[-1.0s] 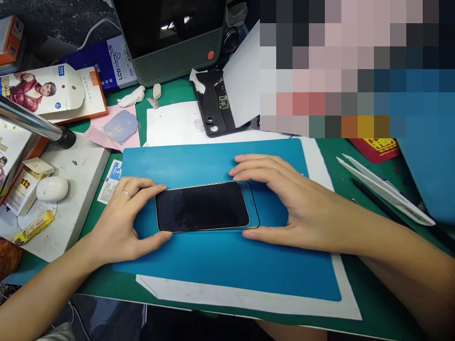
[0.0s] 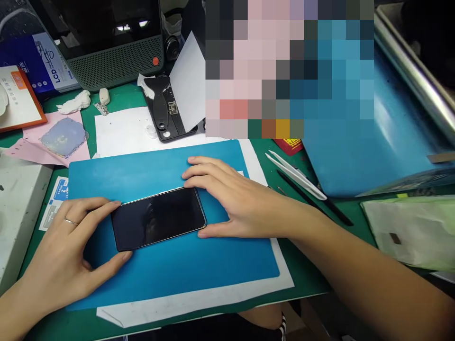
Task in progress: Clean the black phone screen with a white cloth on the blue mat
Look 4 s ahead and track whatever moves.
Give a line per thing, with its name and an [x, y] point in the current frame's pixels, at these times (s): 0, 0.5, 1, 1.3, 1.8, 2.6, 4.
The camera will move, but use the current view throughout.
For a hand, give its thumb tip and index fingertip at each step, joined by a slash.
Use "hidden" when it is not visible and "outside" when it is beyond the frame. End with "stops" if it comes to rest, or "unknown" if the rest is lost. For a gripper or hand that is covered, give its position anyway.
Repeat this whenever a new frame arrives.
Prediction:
right hand: [195, 242]/[178, 193] [195, 239]/[177, 192] [195, 235]/[179, 190] stops

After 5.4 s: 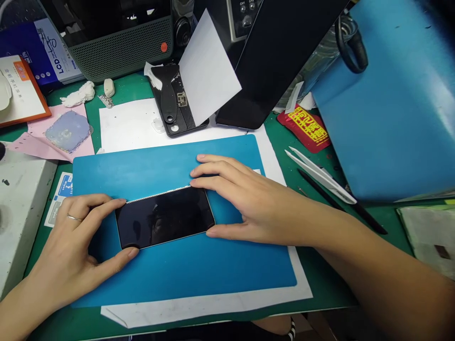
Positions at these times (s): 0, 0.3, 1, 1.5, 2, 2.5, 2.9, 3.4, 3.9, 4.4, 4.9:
white cleaning cloth: hidden hidden [256, 196] [186, 206] [188, 230] [174, 248] [179, 239] [182, 224] [203, 215] [197, 207] [184, 219]
left hand: [129, 238]/[124, 204] [130, 237]/[124, 203] [139, 248]/[128, 200] [138, 244]/[128, 202] [177, 267]/[176, 203] [162, 247]/[146, 231] [148, 243]/[163, 245] [139, 236]/[149, 241] outside [171, 262]/[160, 223] [150, 244]/[136, 218]
right hand: [204, 232]/[187, 190] [205, 239]/[185, 187] [242, 198]/[258, 204] [199, 212]/[191, 219] [208, 228]/[191, 228] [223, 269]/[207, 260] [186, 293]/[186, 255] [199, 228]/[211, 235] [202, 214]/[188, 213] [199, 216]/[193, 221] [194, 253]/[195, 237]

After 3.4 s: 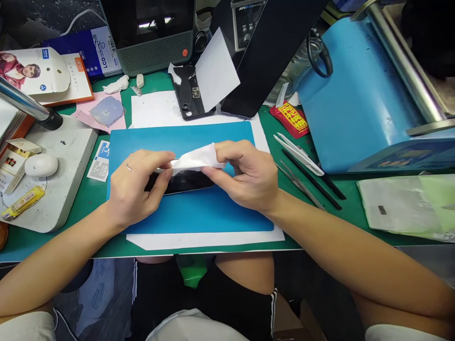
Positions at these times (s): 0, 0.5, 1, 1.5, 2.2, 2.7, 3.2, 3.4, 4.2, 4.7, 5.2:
white cleaning cloth: [195, 159] [208, 158] [204, 159] [194, 171] [182, 172] [186, 173] [166, 178] [183, 169] [177, 162] [161, 168] [177, 171]
left hand: [166, 169]/[176, 162] [204, 259]/[190, 260] [182, 199]/[176, 171] [165, 193]/[157, 173] [166, 193]/[154, 177] [167, 194]/[155, 177] [169, 191]/[159, 171] [169, 201]/[156, 163] [160, 196]/[147, 174] stops
right hand: [205, 165]/[213, 169] [208, 160]/[198, 156] [205, 165]/[200, 169] [200, 191]/[200, 186] [190, 186]/[185, 187] [193, 184]/[188, 187] [179, 214]/[168, 189] [186, 200]/[180, 185] [177, 182]/[175, 170] [170, 210]/[163, 175] [175, 216]/[177, 180]

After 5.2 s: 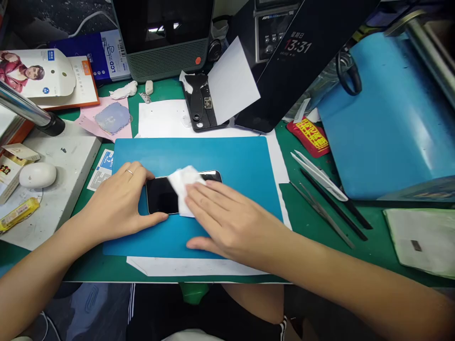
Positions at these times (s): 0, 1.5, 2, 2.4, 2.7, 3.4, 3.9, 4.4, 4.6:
white cleaning cloth: [186, 188] [202, 178] [212, 174] [215, 182] [220, 178] [217, 183] [213, 165] [213, 181] [211, 188]
right hand: [183, 239]/[185, 197] [203, 199]/[201, 197] [217, 181]/[216, 187] [219, 195]/[223, 197] [223, 187]/[229, 193] [223, 194]/[231, 198] [214, 169]/[219, 174] [218, 194]/[224, 188] [217, 200]/[222, 191]

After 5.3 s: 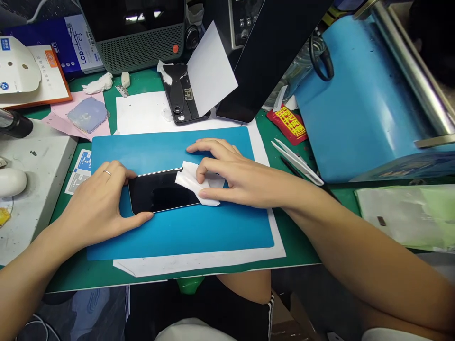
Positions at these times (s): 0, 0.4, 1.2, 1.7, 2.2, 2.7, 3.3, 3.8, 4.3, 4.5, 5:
white cleaning cloth: [196, 182] [185, 193] [185, 193] [167, 197] [163, 197] [155, 198] [146, 199] [143, 205] [141, 204] [141, 206] [143, 197]
left hand: [149, 208]/[134, 185] [150, 210]/[134, 185] [153, 212]/[133, 187] [152, 213]/[136, 188] [152, 213]/[136, 190] [150, 220]/[136, 190] stops
right hand: [199, 194]/[204, 188] [185, 206]/[196, 204] [186, 203]/[194, 202] [171, 203]/[177, 206] [164, 205]/[173, 208] [159, 208]/[168, 212] [150, 208]/[158, 211] [145, 206]/[152, 210] [141, 207]/[151, 210] [143, 205]/[153, 209] [145, 195]/[151, 200]

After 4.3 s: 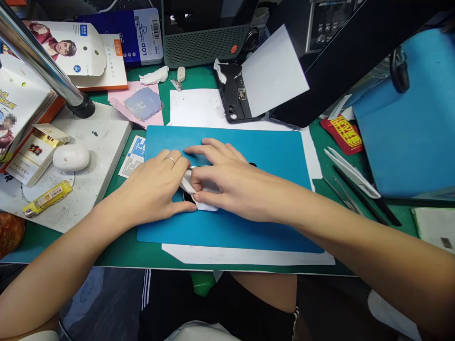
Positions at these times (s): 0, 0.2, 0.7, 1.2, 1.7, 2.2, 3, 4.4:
white cleaning cloth: [193, 190] [192, 192] [195, 184] [190, 170] [189, 175] [223, 167] [246, 153] [245, 152]
left hand: [193, 206]/[182, 180] [193, 207]/[182, 180] [192, 206]/[181, 173] [191, 206]/[185, 156] [192, 207]/[184, 151] [192, 206]/[183, 156] [193, 198]/[177, 170] [197, 200]/[178, 172]
right hand: [192, 193]/[203, 197] [193, 192]/[205, 196] [196, 181]/[203, 188] [189, 169]/[193, 174] [188, 171]/[191, 176] [222, 171]/[229, 177] [247, 158]/[251, 163] [248, 159]/[251, 165]

